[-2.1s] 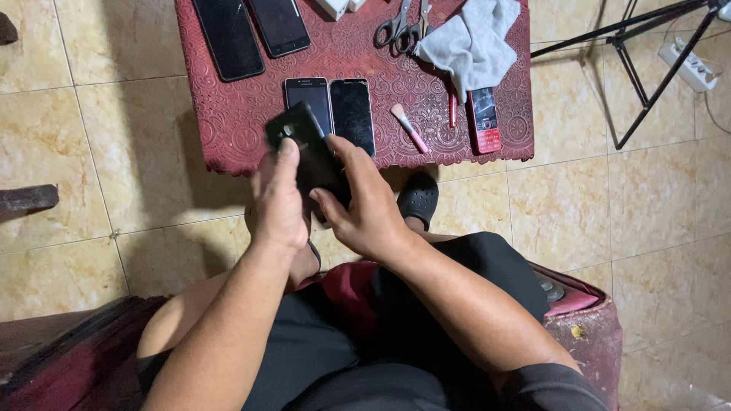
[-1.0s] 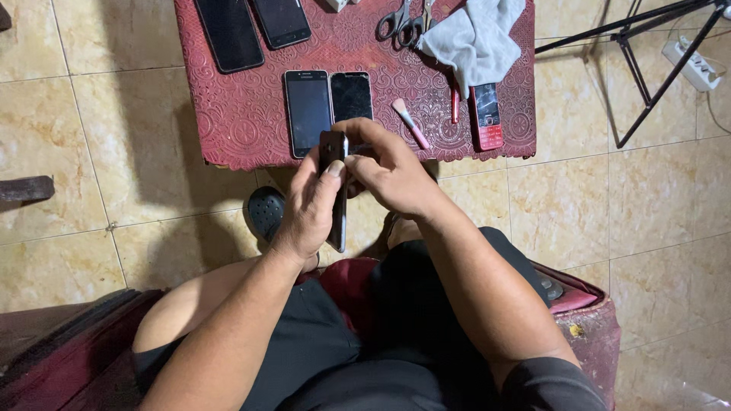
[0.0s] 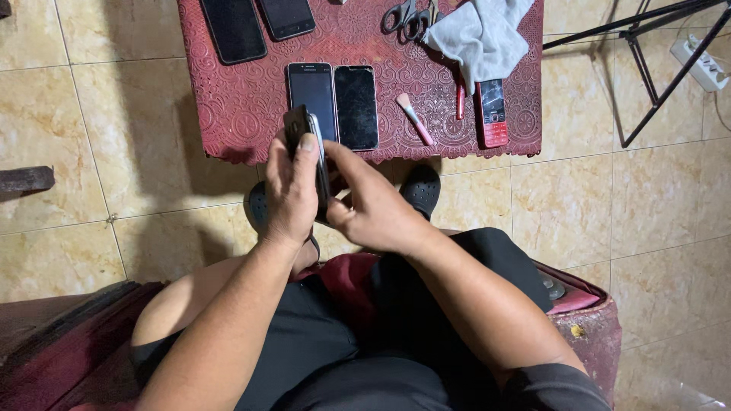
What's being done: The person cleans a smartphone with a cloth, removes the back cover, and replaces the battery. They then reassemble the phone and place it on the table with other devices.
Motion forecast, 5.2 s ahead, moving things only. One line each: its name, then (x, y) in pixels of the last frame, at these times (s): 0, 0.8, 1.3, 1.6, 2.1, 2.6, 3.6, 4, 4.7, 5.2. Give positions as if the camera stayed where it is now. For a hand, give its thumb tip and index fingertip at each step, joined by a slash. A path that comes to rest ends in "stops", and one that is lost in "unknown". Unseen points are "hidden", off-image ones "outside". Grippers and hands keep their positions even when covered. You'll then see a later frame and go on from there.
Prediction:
white-bodied Samsung smartphone: (320, 163) (334, 138) (352, 132) (349, 138) (321, 163) (210, 129) (313, 136) (347, 193) (235, 149) (305, 159)
dark phone back cover: (302, 143) (288, 153) (245, 118) (262, 117) (254, 117) stops
light grey cloth: (482, 38) (482, 38) (482, 38) (482, 38) (482, 38) (480, 30) (288, 150) (347, 154) (317, 263) (316, 205)
Samsung phone battery: hidden (337, 158) (356, 151) (353, 158) (334, 187) (222, 148) (314, 191) (346, 206) (260, 167) (309, 171)
left hand: (312, 140)/(313, 134) (269, 128)/(309, 120) (245, 110)/(245, 97) (254, 115)/(242, 92) (303, 160)/(352, 161) (144, 119)/(215, 85) (283, 128)/(321, 115) (329, 166)/(371, 176) (201, 167)/(257, 129) (272, 149)/(326, 148)
right hand: (330, 203)/(314, 142) (342, 155)/(328, 142) (362, 151)/(338, 133) (356, 169)/(332, 141) (343, 161)/(314, 175) (451, 57)/(480, 38) (339, 192)/(324, 152) (364, 160)/(356, 121) (311, 207)/(299, 203) (331, 201)/(331, 170)

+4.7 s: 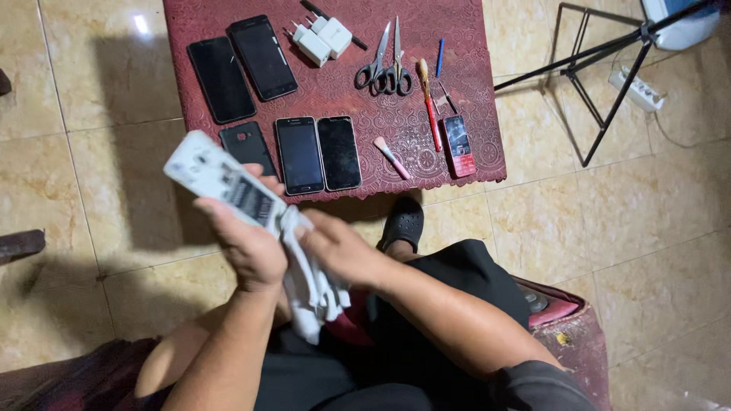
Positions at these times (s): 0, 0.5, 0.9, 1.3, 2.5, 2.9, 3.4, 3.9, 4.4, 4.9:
white-bodied Samsung smartphone: (228, 186) (291, 191) (312, 202) (324, 206) (284, 190) (306, 200) (318, 207) (314, 205) (298, 197) (296, 193)
light grey cloth: (308, 280) (304, 224) (330, 240) (370, 204) (425, 149) stops
small pink makeup brush: (392, 158) (392, 158) (392, 158) hidden (331, 168) (326, 183) (352, 149) (342, 195) (349, 184) (299, 241)
Samsung phone battery: (251, 201) (295, 202) (310, 213) (322, 223) (284, 206) (306, 216) (315, 223) (314, 222) (300, 213) (295, 208)
left hand: (198, 204)/(247, 168) (261, 184)/(310, 180) (292, 193)/(329, 181) (298, 192)/(337, 192) (247, 174)/(300, 168) (273, 180)/(326, 188) (291, 189)/(337, 197) (284, 186)/(330, 188) (264, 179)/(316, 180) (265, 181)/(305, 178)
right hand: (300, 234)/(289, 232) (318, 226)/(316, 198) (311, 211)/(310, 187) (363, 168)/(356, 154) (352, 184)/(350, 177) (346, 192)/(342, 179) (362, 168)/(359, 161) (358, 191)/(357, 183) (356, 199)/(358, 186) (312, 240)/(308, 225)

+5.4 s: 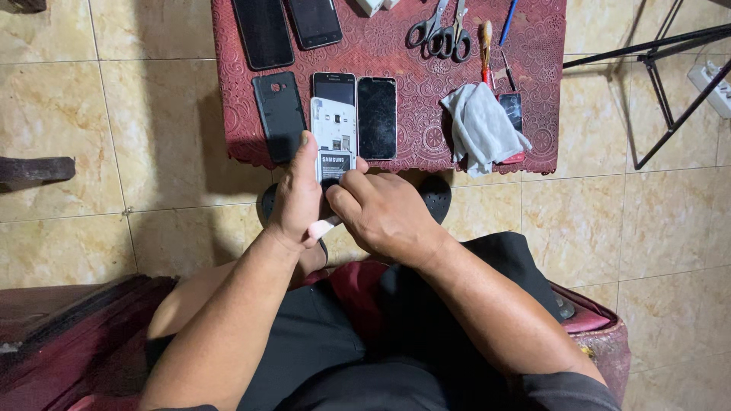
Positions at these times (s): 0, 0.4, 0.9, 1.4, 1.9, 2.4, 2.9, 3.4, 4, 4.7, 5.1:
white-bodied Samsung smartphone: (335, 154) (328, 150) (313, 159) (307, 136) (306, 137) (290, 139) (296, 143) (296, 140) (328, 147) (335, 152) (300, 141)
small pink makeup brush: (331, 223) (333, 216) (340, 157) (351, 165) (360, 163) (425, 122) (414, 134) (338, 164) (343, 202) (357, 182) (368, 162)
Samsung phone battery: (333, 170) (329, 168) (325, 177) (323, 161) (340, 170) (406, 134) (401, 140) (413, 131) stops
left hand: (301, 135)/(348, 144) (294, 130)/(340, 132) (323, 152)/(329, 141) (326, 143)/(336, 140) (320, 139)/(333, 142) (288, 125)/(310, 123) (265, 121)/(318, 125) (249, 124)/(318, 118) (285, 137)/(349, 141) (297, 139)/(356, 146) (256, 126)/(325, 125)
right hand: (342, 213)/(335, 197) (343, 206)/(331, 181) (350, 177)/(348, 156) (342, 176)/(355, 180) (340, 183)/(342, 188) (413, 139)/(420, 148) (412, 144)/(425, 144) (358, 178)/(355, 160) (356, 218)/(343, 201) (371, 188)/(366, 179) (374, 194)/(369, 183)

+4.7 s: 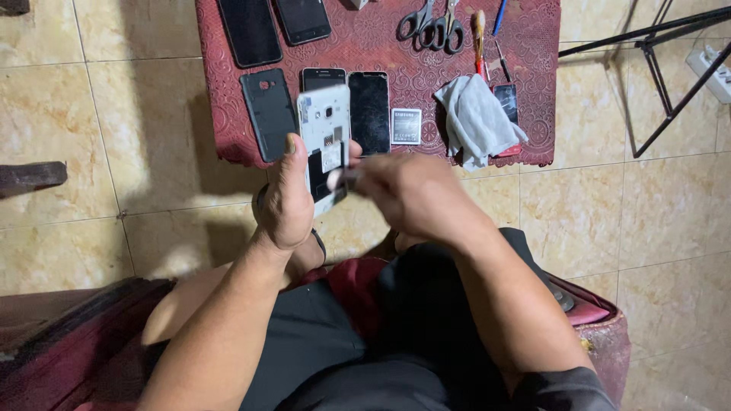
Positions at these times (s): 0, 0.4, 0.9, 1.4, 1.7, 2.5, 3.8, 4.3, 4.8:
white-bodied Samsung smartphone: (326, 147) (290, 137) (325, 154) (348, 171) (347, 169) (344, 169) (331, 152) stops
small pink makeup brush: (349, 177) (360, 156) (374, 128) (354, 146) (370, 141) (387, 138) (337, 167) (355, 190) (355, 193)
left hand: (286, 135)/(348, 140) (245, 122)/(315, 119) (288, 133)/(343, 135) (319, 146)/(365, 154) (319, 145)/(367, 156) (309, 142)/(363, 150) (293, 140)/(335, 127) (296, 136)/(355, 146) (296, 135)/(352, 144)
right hand: (363, 183)/(359, 174) (368, 188)/(362, 178) (378, 155)/(375, 142) (376, 149)/(377, 138) (389, 160)/(383, 145) (399, 157)/(392, 152) (347, 179)/(347, 167) (370, 198)/(361, 185) (362, 207)/(346, 192)

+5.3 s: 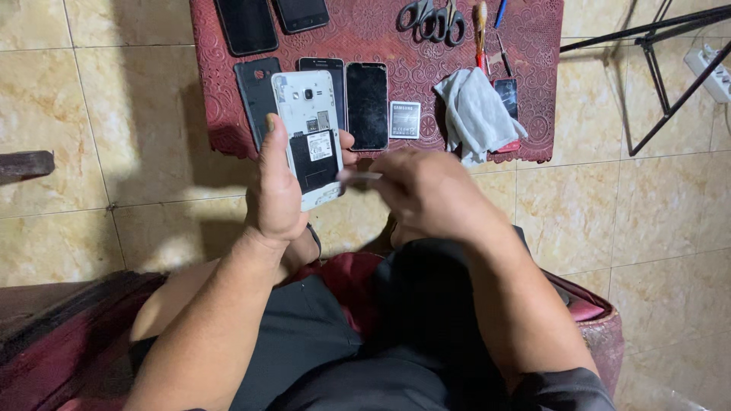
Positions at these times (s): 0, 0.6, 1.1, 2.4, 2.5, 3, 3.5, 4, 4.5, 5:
white-bodied Samsung smartphone: (308, 138) (292, 138) (294, 137) (275, 135) (274, 134) (275, 135) (293, 140) (316, 141) (309, 143) (306, 142)
small pink makeup brush: (365, 176) (347, 172) (437, 94) (420, 106) stops
Samsung phone battery: (404, 120) (404, 120) (404, 120) (395, 120) (394, 121) (383, 95) (331, 149) (319, 168) (299, 166) (298, 171)
left hand: (266, 120)/(330, 124) (246, 116)/(313, 109) (245, 116)/(314, 112) (224, 112)/(296, 105) (222, 113)/(296, 106) (226, 114)/(299, 109) (258, 116)/(313, 111) (300, 143)/(334, 133) (267, 129)/(322, 115) (269, 131)/(315, 112)
right hand: (370, 189)/(363, 175) (362, 192)/(355, 178) (439, 99)/(445, 102) (410, 140)/(414, 94) (411, 136)/(416, 92) (417, 106)/(424, 101) (369, 145)/(361, 129) (342, 167)/(337, 141) (333, 179)/(321, 139) (327, 183)/(312, 146)

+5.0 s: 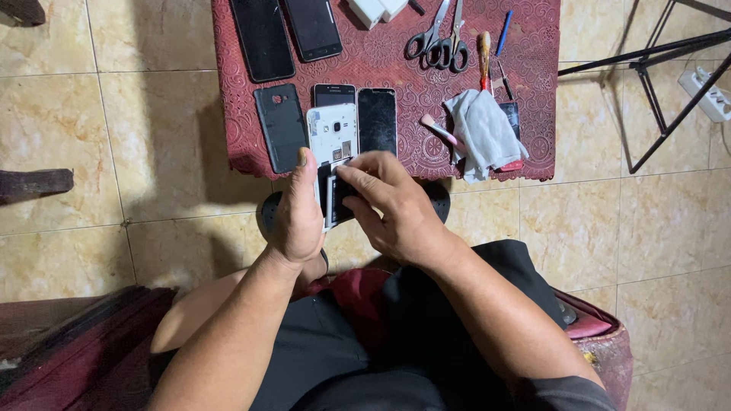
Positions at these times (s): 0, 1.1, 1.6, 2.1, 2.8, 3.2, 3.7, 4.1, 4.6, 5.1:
white-bodied Samsung smartphone: (332, 164) (324, 164) (347, 178) (324, 159) (329, 159) (327, 157) (318, 157) (308, 157) (315, 154) (336, 155)
Samsung phone battery: (342, 195) (329, 186) (349, 201) (329, 179) (335, 180) (334, 178) (326, 178) (317, 176) (325, 174) hidden
left hand: (300, 154)/(341, 136) (293, 150)/(329, 137) (323, 163)/(359, 153) (330, 167)/(355, 149) (343, 173)/(357, 152) (342, 170)/(358, 151) (330, 164)/(349, 148) (318, 160)/(334, 145) (305, 154)/(329, 150) (319, 156)/(334, 135)
right hand: (351, 203)/(340, 169) (352, 215)/(326, 184) (357, 200)/(350, 187) (384, 168)/(382, 156) (349, 188)/(339, 189) (350, 187)/(342, 173) (339, 194)/(334, 174) (343, 193)/(344, 179) (325, 217)/(332, 175) (329, 213)/(335, 187)

